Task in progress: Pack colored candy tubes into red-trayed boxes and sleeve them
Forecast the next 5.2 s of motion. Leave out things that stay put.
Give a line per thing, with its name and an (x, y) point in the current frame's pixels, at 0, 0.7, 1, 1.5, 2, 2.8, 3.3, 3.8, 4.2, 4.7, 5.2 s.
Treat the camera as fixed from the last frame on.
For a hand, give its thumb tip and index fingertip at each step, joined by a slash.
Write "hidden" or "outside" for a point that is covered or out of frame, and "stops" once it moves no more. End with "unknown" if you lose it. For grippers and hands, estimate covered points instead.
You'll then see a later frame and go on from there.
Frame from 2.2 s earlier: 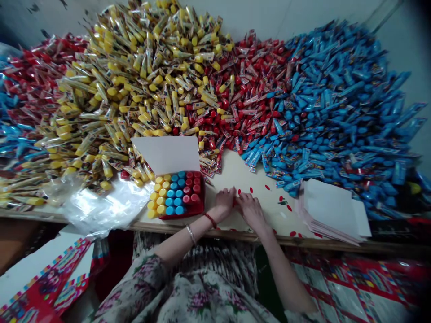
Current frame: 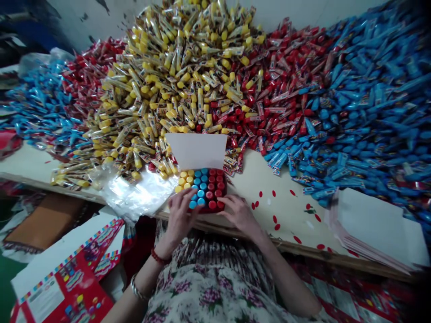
red candy display box with lid: (201, 185) (202, 183) (200, 184) (203, 190) (202, 191) (202, 189) (205, 189) (210, 204) (206, 207) stops
clear plastic sleeve: hidden hidden hidden hidden hidden hidden hidden hidden (149, 190) (148, 190) (136, 178)
left hand: (198, 204)/(196, 188) (187, 190)/(181, 172) (213, 222)/(214, 200) (211, 232)/(212, 210) (185, 198)/(187, 181) (185, 191)/(193, 190) (185, 180)/(192, 174) (187, 213)/(185, 203) (140, 192)/(141, 195) (138, 201)/(135, 200) (147, 143)/(147, 148)
right hand: (222, 207)/(219, 196) (235, 177)/(233, 169) (233, 137)/(221, 150) (216, 193)/(216, 177) (218, 195)/(214, 181) (223, 197)/(214, 192) (232, 200)/(230, 189) unknown

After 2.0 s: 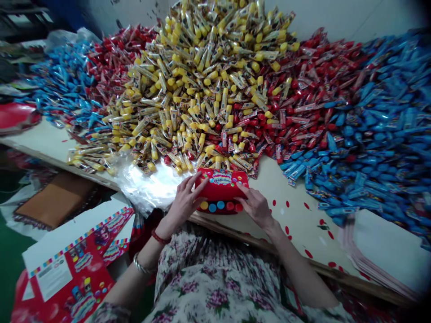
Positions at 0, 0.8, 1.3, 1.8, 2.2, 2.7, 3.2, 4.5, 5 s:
red candy display box with lid: (220, 191) (220, 189) (221, 189) (228, 206) (224, 208) stops
clear plastic sleeve: hidden hidden hidden hidden (163, 183) (162, 183) (159, 170) (234, 147) (247, 162)
left hand: (204, 197)/(209, 180) (204, 189)/(211, 189) (205, 178)/(210, 173) (206, 212)/(202, 201) (154, 184)/(154, 187) (153, 193)/(149, 192) (174, 137)/(172, 142) (207, 112)/(218, 105) (193, 162)/(197, 162)
right hand: (237, 197)/(235, 183) (242, 200)/(233, 195) (247, 204)/(245, 193) unknown

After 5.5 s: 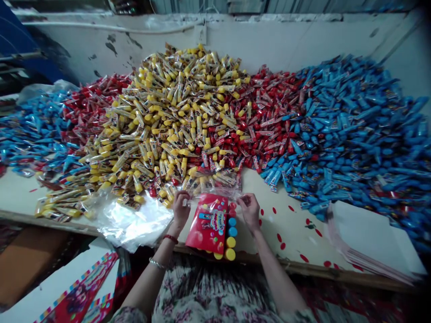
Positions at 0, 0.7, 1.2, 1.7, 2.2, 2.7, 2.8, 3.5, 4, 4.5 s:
red candy display box with lid: (212, 226) (211, 227) (220, 252) (220, 249) (220, 243) (220, 243) (220, 243) (219, 250) (220, 242) (228, 225)
clear plastic sleeve: (214, 187) (214, 193) (221, 203) (219, 213) (219, 209) (221, 213) (222, 215) (221, 238) (220, 236) (231, 215)
left hand: (190, 199)/(189, 200) (199, 204)/(198, 207) (206, 216)/(203, 218) (202, 231)/(198, 234) (202, 206)/(200, 209) (206, 205)/(202, 207) (204, 209)/(201, 211) (186, 270)/(192, 273) (187, 263)/(195, 270) (196, 187)/(202, 190)
right hand: (238, 197)/(242, 199) (236, 211)/(231, 207) (241, 216)/(243, 216) (241, 231)/(243, 230) (245, 210)/(243, 205) (245, 217)/(246, 221) (247, 225)/(246, 228) (264, 284)/(253, 280) (263, 267)/(257, 271) (269, 191)/(267, 187)

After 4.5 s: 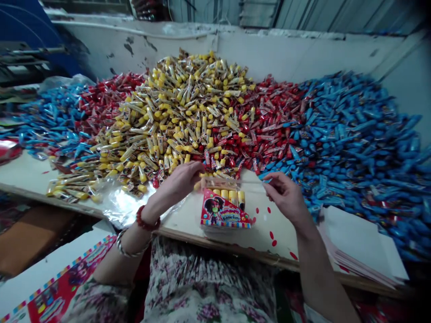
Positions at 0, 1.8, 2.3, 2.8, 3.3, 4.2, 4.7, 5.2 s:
left hand: (199, 174)/(204, 178) (201, 180)/(204, 183) (194, 180)/(197, 181) (210, 219)/(213, 205) (226, 217)/(225, 220) (224, 205)/(224, 208) (221, 206)/(225, 209) (192, 198)/(195, 199)
right hand: (263, 184)/(261, 181) (204, 167)/(204, 169) unknown

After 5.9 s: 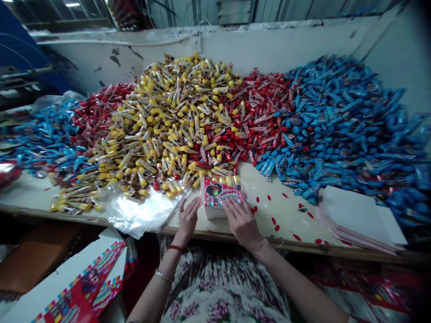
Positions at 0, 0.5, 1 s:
clear plastic sleeve: (222, 197) (230, 194) (231, 193)
left hand: (192, 206)/(202, 198) (218, 190)/(220, 175) (228, 193)/(230, 182)
right hand: (233, 213)/(224, 203) (231, 217)/(224, 204) (254, 189)/(259, 199)

